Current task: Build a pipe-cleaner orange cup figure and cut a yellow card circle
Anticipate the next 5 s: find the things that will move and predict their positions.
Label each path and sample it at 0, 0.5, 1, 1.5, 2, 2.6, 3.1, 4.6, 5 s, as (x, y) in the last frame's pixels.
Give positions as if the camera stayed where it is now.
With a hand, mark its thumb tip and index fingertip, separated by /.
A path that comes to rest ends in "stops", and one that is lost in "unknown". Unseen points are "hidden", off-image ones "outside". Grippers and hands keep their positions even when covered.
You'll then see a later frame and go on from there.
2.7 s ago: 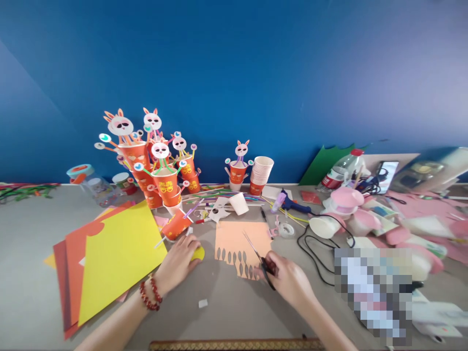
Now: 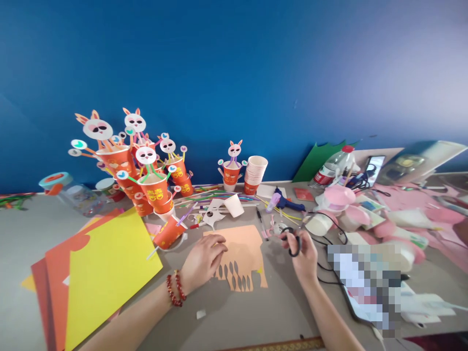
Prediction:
black-handled scissors: (290, 239) (266, 229) (268, 224) (279, 208) (247, 249) (242, 252) (238, 253) (245, 276) (245, 279)
small pink paper piece: (269, 232) (268, 234) (267, 235) (271, 218) (241, 261) (233, 262) (232, 263) (219, 247) (221, 250)
left hand: (223, 251)/(230, 254) (248, 308)/(252, 287) (246, 312)/(250, 285) (243, 306)/(250, 288) (238, 261)/(233, 263) (234, 256)/(229, 265) (233, 258)/(230, 269) (217, 247)/(216, 257) (218, 249)/(215, 259)
right hand: (287, 234)/(290, 238) (270, 237)/(270, 229) (273, 232)/(271, 224) (274, 217)/(280, 211) (243, 262)/(249, 248) (234, 263)/(244, 252) (233, 264)/(241, 251) (241, 295)/(256, 291) (242, 297)/(258, 294)

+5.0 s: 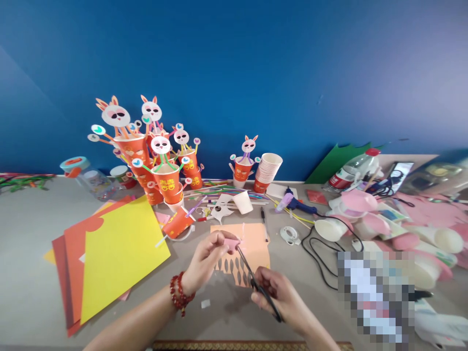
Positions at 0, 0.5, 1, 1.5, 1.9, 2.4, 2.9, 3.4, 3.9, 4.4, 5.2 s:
small pink paper piece: (231, 245) (238, 254) (239, 254) (240, 254) (239, 253) (239, 251) (238, 248) (240, 251) (240, 250) (239, 249) (242, 246)
left hand: (229, 243)/(224, 254) (237, 253)/(233, 262) (238, 252)/(233, 261) (239, 252)/(238, 261) (239, 250)/(236, 260) (239, 246)/(235, 256) (238, 241)/(234, 249) (240, 250)/(241, 257) (239, 251)/(242, 257) (237, 246)/(239, 252) (245, 248)/(242, 255)
right hand: (250, 293)/(265, 292) (247, 287)/(252, 284) (250, 285)/(254, 286) (250, 286)/(262, 287) (250, 287)/(266, 286) (251, 288)/(269, 288) (249, 286)/(269, 286) (249, 289)/(268, 287) stops

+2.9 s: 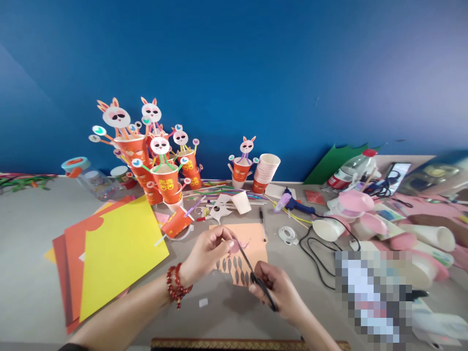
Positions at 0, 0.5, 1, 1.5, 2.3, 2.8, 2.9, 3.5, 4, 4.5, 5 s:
left hand: (235, 239)/(231, 248) (237, 248)/(238, 256) (236, 249)/(238, 255) (233, 244)/(235, 251) (241, 246)/(239, 253) (245, 250)/(240, 258) (245, 250)/(240, 258) (244, 250)/(239, 257) (241, 248)/(238, 256) (240, 245)/(238, 253) (240, 243)/(237, 249)

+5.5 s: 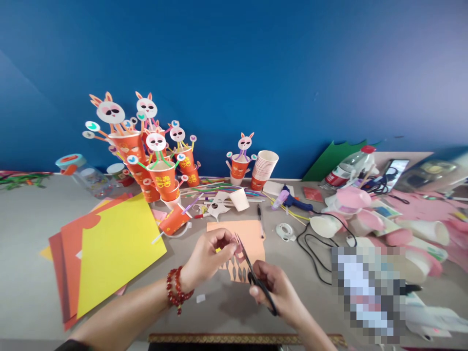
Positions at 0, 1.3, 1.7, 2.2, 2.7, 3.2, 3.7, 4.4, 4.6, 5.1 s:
black-handled scissors: (252, 272) (254, 269) (253, 270) (253, 270) (255, 271) (266, 271) (285, 262) (256, 264) (253, 263) (253, 261)
small pink paper piece: (238, 247) (241, 249) (240, 249) (240, 250) (240, 249) (251, 247) (256, 243) (244, 242) stops
left hand: (238, 244)/(236, 251) (241, 245)/(239, 249) (240, 247)/(238, 254) (241, 249)/(237, 255) (243, 247)/(239, 254) (252, 244)/(250, 250) (255, 241)/(253, 246) (245, 239)/(242, 249) stops
right hand: (248, 286)/(262, 286) (249, 283)/(264, 284) (248, 284)/(262, 284) (249, 283)/(263, 284) (252, 284)/(267, 284) (260, 284)/(275, 286) (274, 264)/(286, 268) (250, 274)/(260, 277) stops

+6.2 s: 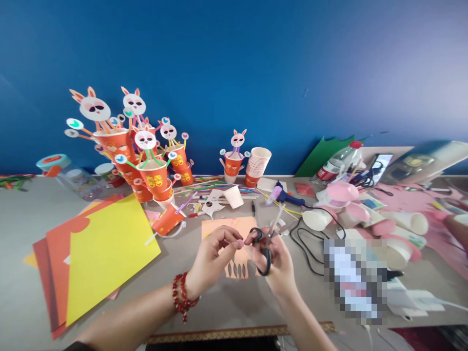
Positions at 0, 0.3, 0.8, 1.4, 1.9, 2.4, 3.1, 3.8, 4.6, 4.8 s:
black-handled scissors: (265, 241) (268, 231) (253, 244) (250, 246) (252, 243) (253, 242) (255, 250) (260, 272) stops
small pink paper piece: (244, 245) (238, 246) (238, 245) (235, 251) (236, 247) (233, 247) (228, 249) (215, 242) (206, 222) (211, 221)
glue stick: (273, 196) (273, 196) (273, 196) (273, 196) (273, 196) (273, 196) hidden hidden (226, 246) (209, 262)
purple glue cap: (277, 190) (277, 190) (277, 190) (277, 190) (277, 190) (277, 190) (277, 190) (277, 190) (217, 235) (202, 248)
left hand: (242, 241)/(238, 251) (239, 242)/(237, 252) (239, 244)/(236, 256) (239, 251)/(232, 255) (235, 244)/(231, 252) (228, 241)/(231, 255) (228, 249)/(227, 254) (218, 239)/(215, 244) (199, 224)/(202, 227) (208, 218)/(209, 225)
right hand: (244, 247)/(251, 239) (251, 234)/(258, 229) (236, 249)/(247, 245) (232, 257)/(244, 246) (233, 255)/(243, 243) (233, 252)/(244, 244) (252, 257)/(260, 254) (268, 258)/(273, 257) (224, 235)/(223, 239) (207, 255)/(208, 259)

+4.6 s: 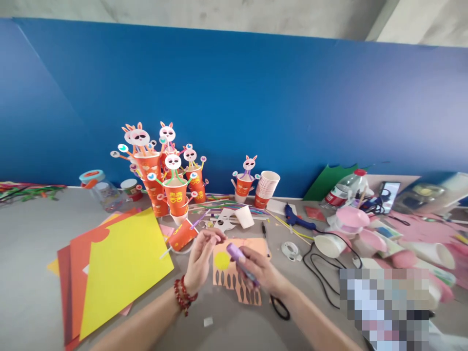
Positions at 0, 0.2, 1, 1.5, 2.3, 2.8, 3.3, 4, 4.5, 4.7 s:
small pink paper piece: (223, 237) (229, 235) (233, 235) (230, 240) (223, 250) (221, 254) (225, 259) stops
glue stick: (243, 262) (231, 272) (240, 266) (249, 268) (276, 234) (241, 251) (238, 258) stops
purple glue cap: (233, 251) (222, 260) (231, 258) (241, 262) (269, 235) stops
left hand: (217, 238)/(219, 242) (227, 232)/(227, 239) (234, 235)/(231, 237) (231, 243)/(229, 243) (225, 251)/(223, 257) (227, 252)/(224, 259) (226, 264)/(228, 258) (225, 271)/(230, 262) (224, 269)/(233, 256) (224, 269)/(233, 256)
right hand: (240, 252)/(236, 258) (224, 270)/(223, 277) (236, 271)/(233, 265) (246, 271)/(242, 259) (274, 234)/(275, 231) (242, 253)/(241, 251) (239, 269)/(235, 260) stops

